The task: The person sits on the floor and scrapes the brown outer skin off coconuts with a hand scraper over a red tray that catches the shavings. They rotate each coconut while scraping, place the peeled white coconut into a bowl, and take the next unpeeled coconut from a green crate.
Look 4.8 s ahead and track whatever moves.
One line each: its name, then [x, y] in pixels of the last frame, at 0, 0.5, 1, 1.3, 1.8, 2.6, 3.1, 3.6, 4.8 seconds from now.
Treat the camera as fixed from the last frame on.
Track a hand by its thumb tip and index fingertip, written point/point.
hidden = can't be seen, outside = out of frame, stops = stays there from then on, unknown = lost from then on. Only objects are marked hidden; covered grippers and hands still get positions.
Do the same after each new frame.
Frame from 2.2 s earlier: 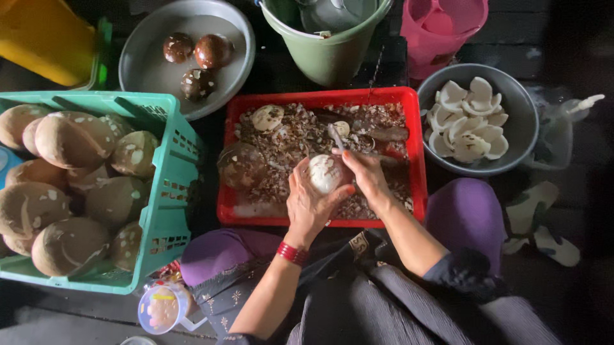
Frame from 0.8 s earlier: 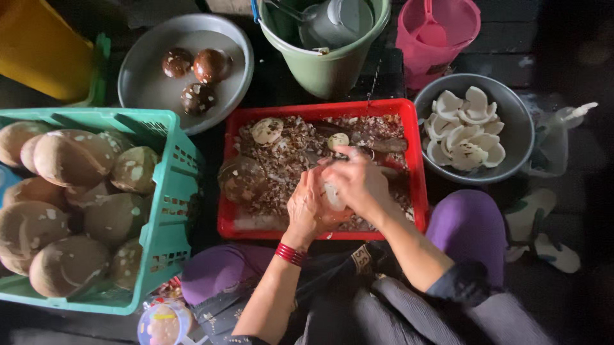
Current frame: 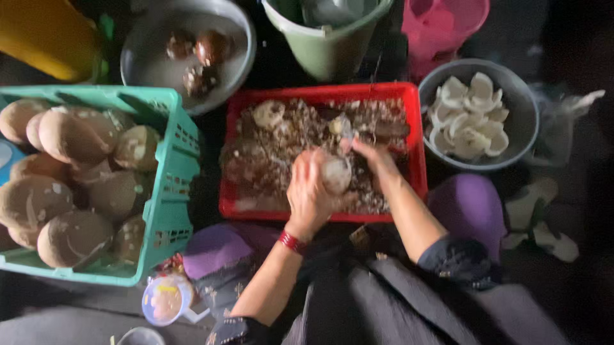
white peeled coconut: [333, 174] [322, 173] [335, 172] [326, 172] [333, 171] [327, 168] [356, 153] [356, 144] [327, 171]
metal hand scraper: [346, 134] [332, 145] [340, 142] [320, 144] [330, 143] [348, 141] [363, 106] [370, 102] [328, 138]
left hand: [346, 192]/[324, 152] [336, 176]/[322, 147] [342, 184]/[329, 147] [345, 175]/[320, 142] [347, 185]/[326, 145] [343, 175]/[330, 143] [371, 173]/[345, 135] [371, 166]/[344, 122] [343, 185]/[323, 151]
right hand: [352, 145]/[342, 152] [332, 153]/[335, 144] [338, 142]/[339, 141] [340, 150]/[338, 144] [338, 142]/[330, 150] [335, 146]/[334, 153] [367, 118]/[357, 119] [374, 110]/[361, 112] [336, 156]/[329, 159]

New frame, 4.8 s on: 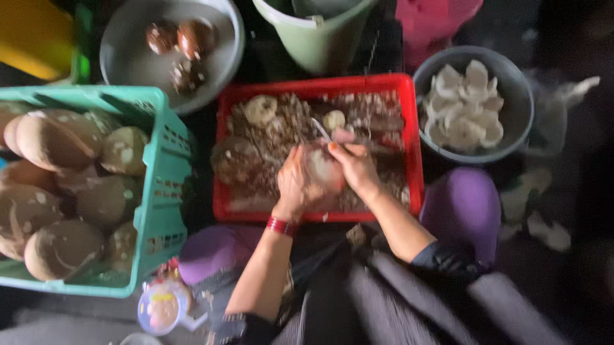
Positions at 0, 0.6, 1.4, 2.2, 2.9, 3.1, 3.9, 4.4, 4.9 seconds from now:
metal hand scraper: [322, 133] [329, 133] [336, 152] [326, 133] [302, 164] [320, 141] [316, 140] [337, 126] [328, 138]
left hand: [339, 181]/[318, 147] [343, 189]/[316, 149] [340, 195]/[319, 153] [336, 193]/[309, 148] [327, 164]/[310, 146] [334, 186]/[316, 155] [342, 186]/[313, 143] [340, 200]/[300, 145] [322, 174]/[313, 148]
right hand: [331, 152]/[324, 154] [334, 140]/[325, 142] [332, 145]/[324, 147] [334, 143]/[326, 142] [318, 161]/[320, 154] [327, 144]/[320, 147] [322, 148]/[320, 142] [351, 142]/[338, 144] [323, 156]/[324, 158]

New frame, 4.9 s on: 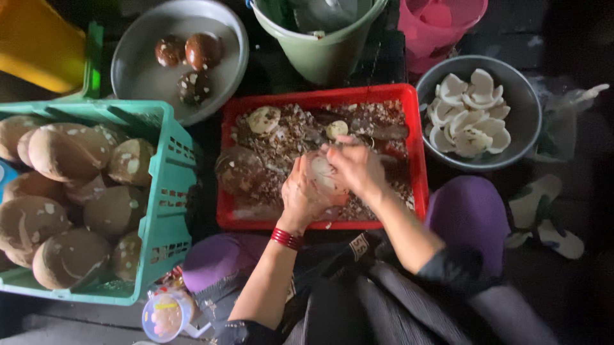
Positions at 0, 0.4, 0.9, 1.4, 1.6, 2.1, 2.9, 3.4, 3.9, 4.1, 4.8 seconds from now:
white peeled coconut: [324, 177] [332, 179] [321, 184] [324, 184] [332, 177] [302, 169] [292, 152] [297, 155] [296, 146] [289, 139] [289, 141]
metal hand scraper: [331, 147] [335, 152] [333, 138] [336, 156] [328, 139] [341, 154] hidden hidden hidden hidden hidden
large knife: [363, 127] [363, 127] [363, 127] [363, 127] [363, 127] [363, 127] [320, 164] [320, 168] [309, 159] [319, 160] [341, 160]
left hand: [326, 183]/[316, 157] [343, 200]/[319, 159] [313, 195]/[312, 156] [349, 186]/[325, 155] [344, 184]/[322, 152] [314, 176]/[282, 148] [258, 155]/[285, 137] [261, 152]/[285, 136] [265, 151]/[298, 140] [277, 153]/[275, 133] [289, 164]/[269, 127]
right hand: [326, 165]/[327, 167] [334, 146]/[329, 149] [348, 156]/[333, 153] [334, 166]/[334, 163] [330, 156]/[327, 153] [350, 146]/[344, 141] [338, 188]/[341, 176] [326, 184]/[337, 162] [325, 185]/[334, 166] [336, 186]/[345, 178] [377, 192]/[387, 165]

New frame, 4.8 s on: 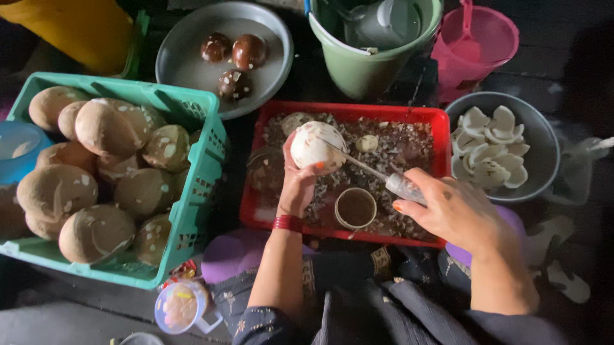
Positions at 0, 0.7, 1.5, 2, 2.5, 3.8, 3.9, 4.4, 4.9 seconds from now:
white peeled coconut: [318, 148] [321, 151] [331, 162] [346, 165] [343, 162] [340, 174] [329, 182] [263, 85] [262, 99]
large knife: [372, 172] [335, 158] hidden hidden hidden hidden hidden hidden hidden
left hand: [315, 170]/[298, 132] [330, 173]/[300, 137] [313, 171]/[320, 146] [350, 181]/[327, 146] [333, 188]/[324, 146] [327, 191]/[326, 154] [311, 192]/[314, 167] [253, 87]/[241, 68] [258, 100]/[250, 96]
right hand: [403, 208]/[414, 183] [348, 190]/[359, 174] [365, 185]/[369, 132] [352, 197]/[342, 150] [367, 164]/[367, 133] [360, 186]/[348, 159] [359, 169]/[342, 164] [269, 58]/[265, 49] [262, 77]/[265, 75]

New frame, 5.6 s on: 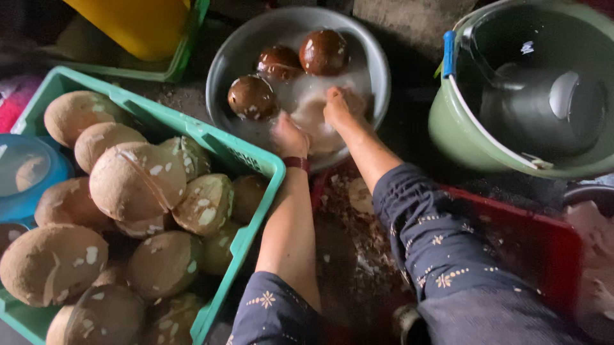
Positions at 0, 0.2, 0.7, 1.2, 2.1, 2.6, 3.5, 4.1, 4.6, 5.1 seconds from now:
white peeled coconut: [314, 117] [308, 101] [367, 143] [560, 251] hidden hidden hidden hidden hidden hidden
large knife: hidden hidden hidden [468, 275] hidden hidden hidden hidden [491, 320] [497, 325]
brown-skinned coconut: [279, 63] [279, 63] [279, 63] [279, 63] [279, 63] [279, 63] [300, 69] [337, 136] [428, 318] [415, 302]
left hand: [293, 119]/[286, 103] [294, 117]/[281, 90] [353, 145]/[333, 136] [424, 237]/[423, 215] [318, 223]/[328, 183] [301, 230]/[316, 189] [285, 219]/[299, 178] [313, 185]/[290, 144] outside/[431, 282] outside/[404, 264]
right hand: [331, 102]/[324, 95] [326, 90]/[317, 76] [384, 139]/[389, 110] [585, 263]/[574, 229] [318, 125]/[318, 121] [290, 84]/[268, 47] [334, 51]/[304, 58] [368, 118]/[332, 130] [470, 246]/[464, 238] [431, 251]/[431, 246]

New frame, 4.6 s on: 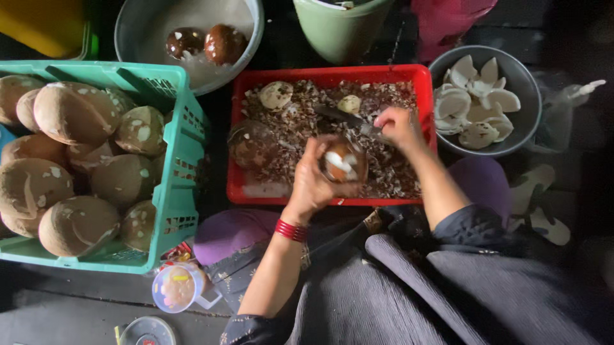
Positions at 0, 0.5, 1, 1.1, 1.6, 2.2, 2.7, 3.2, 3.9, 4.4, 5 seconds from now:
metal hand scraper: hidden hidden hidden [364, 129] [353, 142] [338, 166] [347, 125] [350, 135] [318, 168] [346, 132] [351, 138]
large knife: [357, 123] [363, 126] [361, 125] [371, 123] stops
brown-skinned coconut: [341, 162] [340, 167] [340, 168] [338, 168] [339, 171] [331, 170] [338, 170] [337, 172] [329, 171] [338, 171] [328, 163]
left hand: [363, 187]/[337, 138] [353, 194]/[325, 143] [353, 194]/[325, 146] [352, 195]/[322, 146] [356, 194]/[316, 146] [350, 178]/[325, 147] [351, 190]/[325, 149] [355, 190]/[332, 151] [350, 179]/[336, 148] [352, 190]/[324, 144] [345, 178]/[318, 147]
right hand: [378, 121]/[371, 117] [354, 140]/[355, 137] [361, 149]/[357, 149] [372, 141]/[368, 137] [352, 150]/[348, 140] [340, 165]/[336, 153] [336, 148]/[329, 145] [346, 156]/[349, 151] [328, 172]/[324, 157] [348, 155]/[342, 148] [334, 160]/[334, 150]

